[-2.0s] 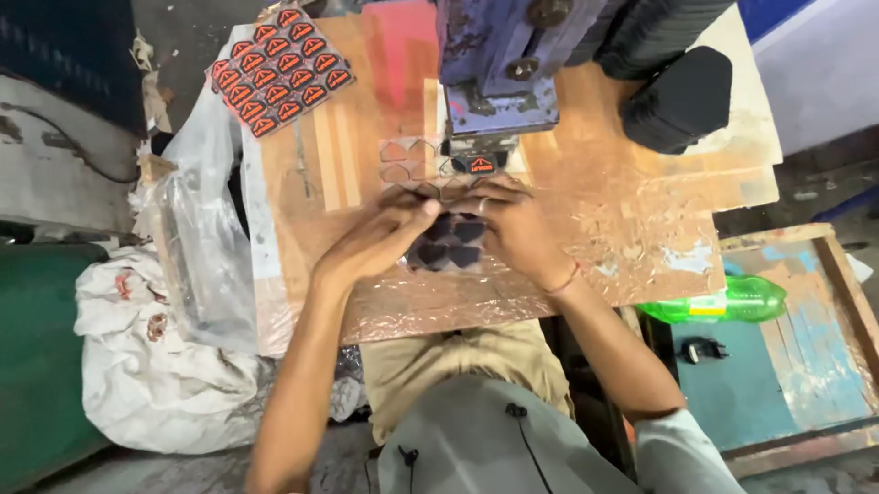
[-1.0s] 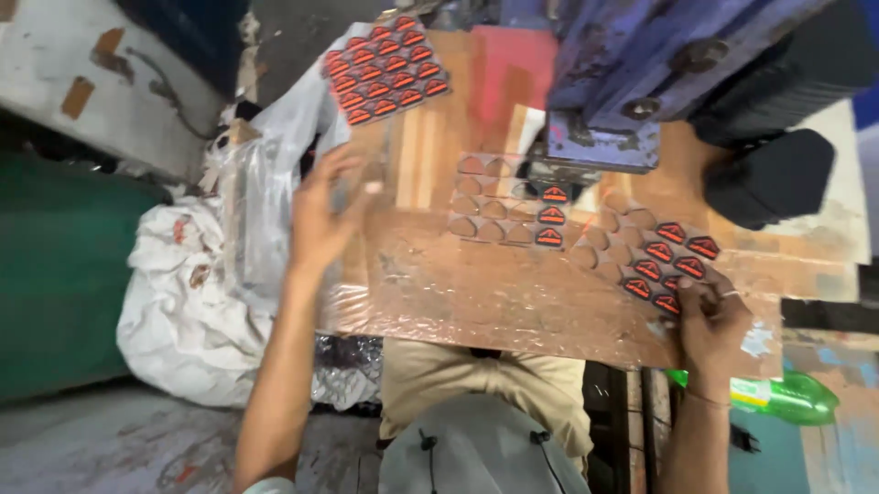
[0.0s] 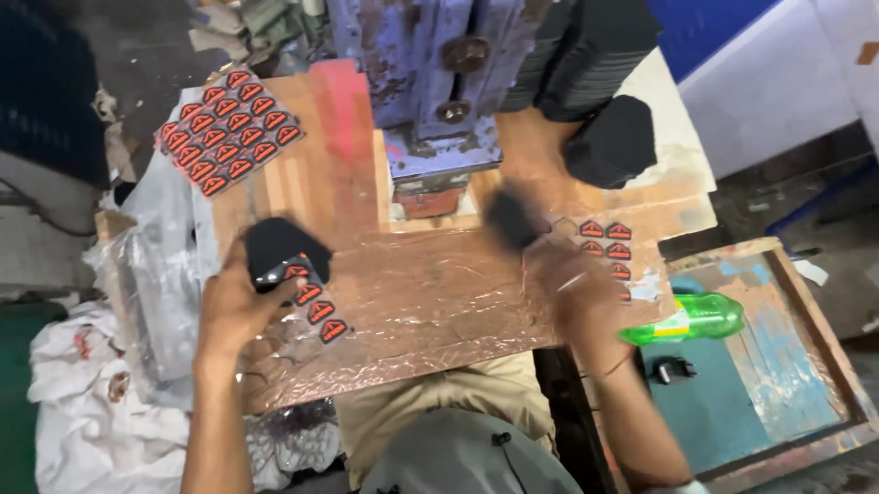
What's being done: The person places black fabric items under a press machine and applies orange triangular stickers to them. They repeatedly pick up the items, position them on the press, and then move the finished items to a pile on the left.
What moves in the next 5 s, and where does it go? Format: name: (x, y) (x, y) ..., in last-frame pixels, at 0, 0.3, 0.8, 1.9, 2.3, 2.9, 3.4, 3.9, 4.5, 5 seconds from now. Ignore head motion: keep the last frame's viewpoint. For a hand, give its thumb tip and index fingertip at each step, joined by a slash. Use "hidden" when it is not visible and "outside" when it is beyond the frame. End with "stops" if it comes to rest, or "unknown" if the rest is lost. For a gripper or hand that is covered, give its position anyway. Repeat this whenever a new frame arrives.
clear sheet with two rows of orange stickers: (584, 255) (584, 255) (584, 255) (584, 255) (584, 255) (584, 255) (584, 255) (584, 255) (427, 247) (426, 222)
clear sheet with one row of orange stickers: (291, 329) (259, 323) stops
black fabric piece: (514, 220) (440, 272) (430, 270) (430, 220) (425, 223) (424, 219) (432, 202) stops
left hand: (306, 285)/(262, 232) (382, 286)/(358, 239) (408, 280)/(396, 245) (410, 257)/(394, 210) (395, 234)/(387, 211) (424, 277)/(406, 227) (424, 247)/(414, 203) (420, 247)/(408, 204) (413, 257)/(412, 218) (401, 251)/(407, 209)
right hand: (567, 268)/(549, 269) (485, 283)/(483, 266) (466, 288)/(469, 266) (445, 299)/(451, 243) (444, 301)/(447, 249) (444, 300)/(454, 242) (450, 236)/(456, 190) (475, 254)/(491, 235) (483, 244)/(477, 235) (472, 219)/(475, 186)

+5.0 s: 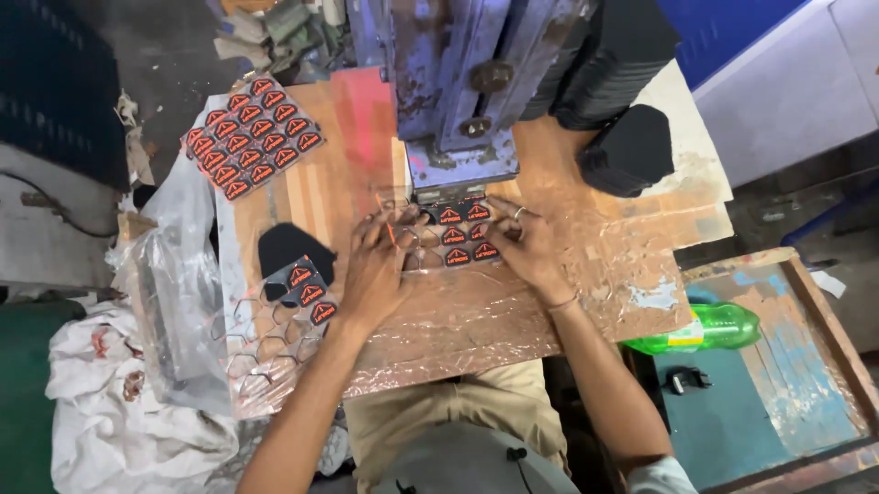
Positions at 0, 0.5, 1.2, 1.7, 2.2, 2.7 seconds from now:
right hand: (486, 227)/(489, 195) (483, 231)/(488, 198) (509, 270)/(510, 248) (508, 267)/(508, 252) (514, 276)/(508, 265) (506, 277)/(509, 282)

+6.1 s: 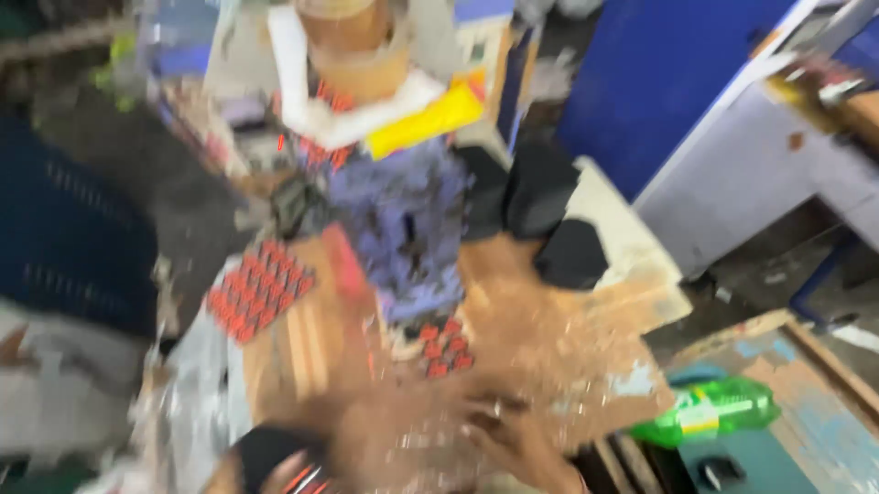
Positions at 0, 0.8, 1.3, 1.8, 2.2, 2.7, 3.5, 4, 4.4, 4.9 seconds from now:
clear sheet with two rows of orange stickers: (429, 343) (429, 343) (429, 343) (429, 343) (426, 348) (318, 439) (302, 429) stops
clear sheet with one row of orange stickers: (299, 478) (389, 457) (520, 419) (512, 381) (566, 375) stops
black fabric piece: (279, 456) (391, 391) (275, 425) hidden hidden hidden hidden hidden hidden hidden
black fabric piece: (423, 325) (423, 325) (423, 325) (423, 325) (421, 326) (297, 386) (303, 381) stops
black fabric piece: hidden hidden hidden hidden hidden (480, 351) (435, 366) (435, 366) (435, 366) (458, 363)
black fabric piece: hidden hidden hidden hidden hidden hidden hidden (504, 345) (490, 322) (490, 294)
black fabric piece: hidden hidden hidden hidden hidden hidden (506, 360) (508, 363) (509, 366) (512, 322)
left hand: (322, 450)/(315, 431) (403, 379)/(403, 368) (278, 417)/(223, 394) (323, 358)/(275, 328) (425, 321)/(403, 281) (315, 411)/(287, 375) (525, 426)/(520, 363) (545, 425)/(535, 383) (487, 391)/(501, 349) (457, 401)/(445, 362)
right hand: (468, 413)/(468, 390) (411, 412)/(409, 398) (574, 373)/(572, 368) (568, 338)/(562, 334) (581, 294)/(598, 257) (506, 384)/(504, 372) (468, 405)/(463, 390) (471, 425)/(451, 396) (469, 458)/(466, 437) (492, 358)/(497, 333)

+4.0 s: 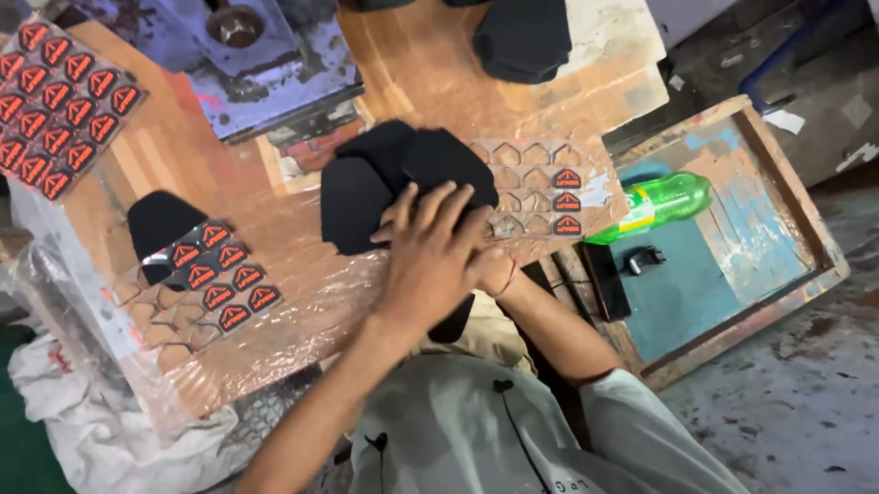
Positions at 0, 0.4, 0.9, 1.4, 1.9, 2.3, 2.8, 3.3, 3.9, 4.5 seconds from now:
black fabric piece: (356, 206) (356, 206) (385, 196) (370, 232) (354, 282) (323, 265) (302, 249) (322, 241) (346, 175) (323, 143)
black fabric piece: (379, 147) (379, 147) (379, 147) (384, 136) (389, 122) (382, 132) (423, 90) (435, 71) (427, 80) (427, 80)
black fabric piece: (448, 165) (426, 133) (424, 90) (404, 43) (404, 43) (404, 43) (404, 43) hidden hidden hidden
black fabric piece: (452, 197) (454, 198) (457, 131) (460, 65) (445, 77) (445, 77) (445, 77) (472, 119) (483, 109) (483, 109)
left hand: (499, 256)/(488, 209) (428, 223)/(443, 170) (392, 238)/(371, 192) (363, 231)/(345, 204) (351, 266)/(350, 230) (313, 244)/(310, 211) (291, 231)/(288, 194) (311, 209)/(291, 163) (304, 194)/(256, 144) (325, 188)/(295, 143)
right hand: (412, 261)/(386, 230) (412, 297)/(407, 276) (433, 183)/(438, 148) (421, 139)/(401, 108) (400, 248)/(388, 216) (396, 162)/(392, 99) (438, 93)/(417, 66) (472, 182)/(457, 136) (382, 153)/(374, 144) (353, 124)/(384, 121)

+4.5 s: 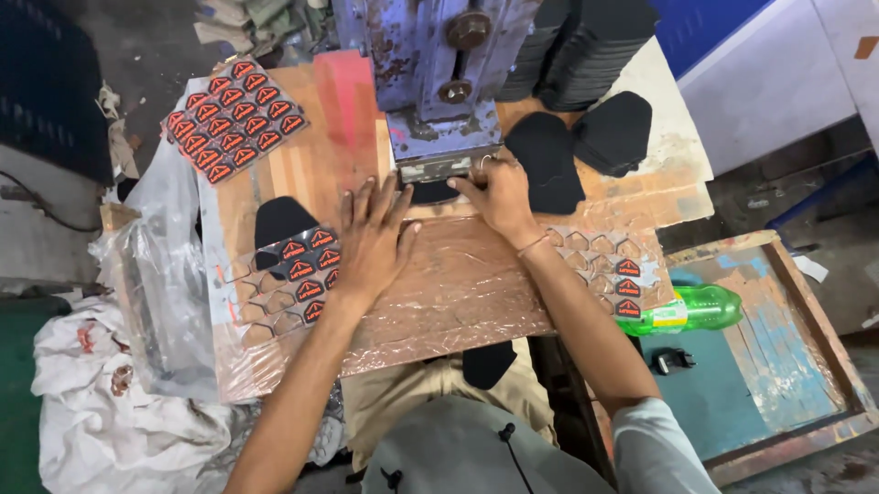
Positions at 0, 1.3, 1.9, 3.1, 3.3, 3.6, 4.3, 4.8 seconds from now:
clear sheet with one row of orange stickers: (591, 273) (591, 273) (591, 273) (648, 280) (594, 282) (383, 254) (405, 193) (402, 193)
black fabric piece: (488, 365) (487, 372) (437, 272) (546, 137) stops
left hand: (418, 227)/(406, 187) (419, 239)/(411, 201) (408, 287)/(413, 266) (435, 241)/(425, 196) (433, 241)/(424, 199) (434, 250)/(424, 203) (432, 242)/(422, 197) (432, 240)/(422, 195)
right hand: (451, 183)/(475, 186) (492, 366)/(513, 349) (466, 277)/(459, 245) (681, 293)/(689, 288) (620, 304)/(615, 290) (445, 251)/(435, 227) (457, 209)/(462, 190) (456, 205)/(461, 189)

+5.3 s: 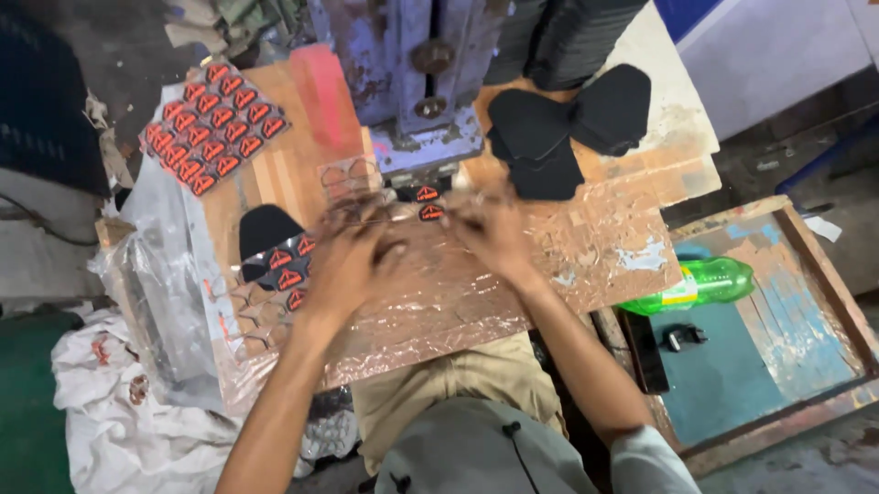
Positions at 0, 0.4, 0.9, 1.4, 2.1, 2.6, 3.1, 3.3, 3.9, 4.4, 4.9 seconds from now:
clear sheet with two rows of orange stickers: (275, 291) (226, 349) (396, 321) (558, 271) (573, 259) stops
clear sheet with one row of orange stickers: (379, 192) (379, 192) (379, 192) (379, 192) (389, 201) (365, 257) (251, 313) stops
black fabric piece: (271, 243) (173, 312) (387, 259) (187, 312) hidden hidden hidden hidden hidden hidden hidden
black fabric piece: (419, 188) (419, 188) (419, 188) (419, 188) (423, 193) (394, 227) (267, 272) stops
black fabric piece: (527, 123) (527, 123) (527, 123) (527, 123) (527, 123) (527, 124) (494, 222) (465, 245) (431, 254) (446, 252) (427, 192)
left hand: (400, 250)/(387, 220) (224, 322)/(209, 304) (399, 251)/(395, 240) (203, 310)/(145, 287) (423, 242)/(425, 208) (382, 276)/(395, 246) (378, 335)/(348, 269) (418, 296)/(393, 240) (411, 279)/(389, 241) (382, 287)/(346, 242) (416, 240)/(401, 194)
right hand: (450, 224)/(453, 213) (489, 293)/(486, 270) (424, 325)/(420, 310) (606, 240)/(600, 238) (620, 232)/(632, 209) (541, 162)/(535, 136) (550, 224)/(542, 207) (514, 248)/(504, 234) (475, 273)/(475, 254) (458, 327)/(466, 285) (455, 235)/(460, 201)

